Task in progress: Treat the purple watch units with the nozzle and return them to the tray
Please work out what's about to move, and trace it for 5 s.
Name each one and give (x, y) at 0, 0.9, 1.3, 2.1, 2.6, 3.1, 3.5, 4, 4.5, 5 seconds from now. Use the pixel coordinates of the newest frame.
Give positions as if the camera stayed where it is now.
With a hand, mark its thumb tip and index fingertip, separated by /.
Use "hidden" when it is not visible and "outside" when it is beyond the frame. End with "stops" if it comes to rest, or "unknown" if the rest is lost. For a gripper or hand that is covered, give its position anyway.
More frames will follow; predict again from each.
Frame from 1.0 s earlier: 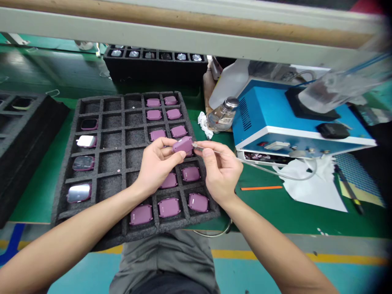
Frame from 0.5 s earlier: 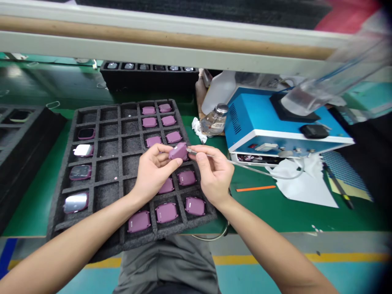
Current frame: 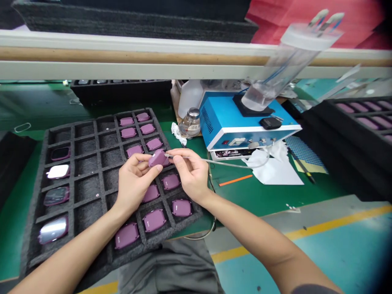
purple watch unit: (158, 159) (158, 160) (158, 159) (156, 157) (126, 205) (119, 203) stops
purple watch unit: (53, 229) (53, 229) (53, 229) (53, 229) (53, 229) (57, 229) (156, 159) (158, 161) stops
metal nozzle with clear tube: (172, 156) (171, 156) (172, 157) (173, 159) (172, 166) (170, 169) (170, 162) (169, 161) stops
left hand: (165, 167)/(153, 161) (166, 167)/(154, 162) (166, 167)/(153, 161) (162, 163)/(151, 158) (118, 213)/(123, 201) (59, 238)/(69, 225) (158, 164)/(151, 155) (161, 166)/(155, 158) (165, 170)/(161, 158) (165, 170)/(161, 159)
right hand: (175, 158)/(170, 155) (176, 158)/(170, 156) (175, 158)/(169, 155) (177, 161)/(171, 158) (176, 166)/(172, 165) (176, 167)/(171, 167) (175, 162)/(170, 161) (174, 163)/(169, 159) (173, 165)/(167, 162) (172, 164)/(167, 162)

